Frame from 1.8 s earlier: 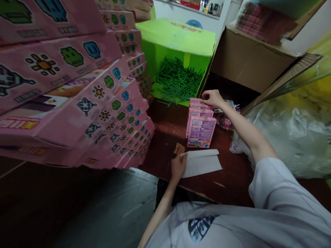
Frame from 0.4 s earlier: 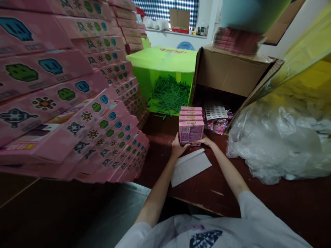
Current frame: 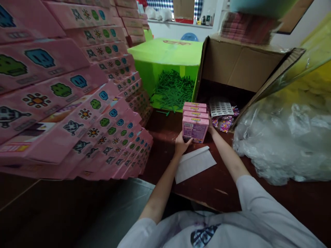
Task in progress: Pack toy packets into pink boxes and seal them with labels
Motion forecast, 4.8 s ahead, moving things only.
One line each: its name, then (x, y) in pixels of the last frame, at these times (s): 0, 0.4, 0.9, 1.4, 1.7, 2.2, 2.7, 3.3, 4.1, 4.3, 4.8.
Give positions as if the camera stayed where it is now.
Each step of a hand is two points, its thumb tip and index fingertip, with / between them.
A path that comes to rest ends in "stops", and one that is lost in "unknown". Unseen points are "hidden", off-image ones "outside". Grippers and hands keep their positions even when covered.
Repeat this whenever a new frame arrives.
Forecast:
stack of four pink toy boxes: (195, 123) (194, 126) (190, 120) (191, 118) (191, 121) (189, 121) (190, 121) (187, 122) (257, 201) (265, 195) (282, 190)
left hand: (191, 139)/(185, 131) (193, 141)/(182, 129) (189, 135)/(180, 128) (196, 126)/(194, 128) (194, 114)/(194, 119) (193, 101)/(197, 105) (186, 112)/(173, 102) (176, 128)/(186, 128) (247, 203)/(241, 185) (245, 217)/(238, 188) (274, 221)/(266, 210)

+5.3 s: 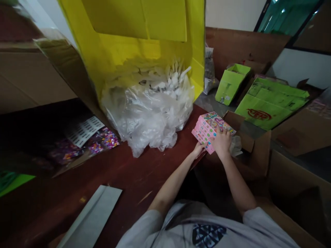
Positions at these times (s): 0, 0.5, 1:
left hand: (210, 143)/(209, 141) (204, 173)/(205, 174) outside
right hand: (212, 137)/(218, 127) (210, 145)/(230, 140) (161, 181)/(172, 163)

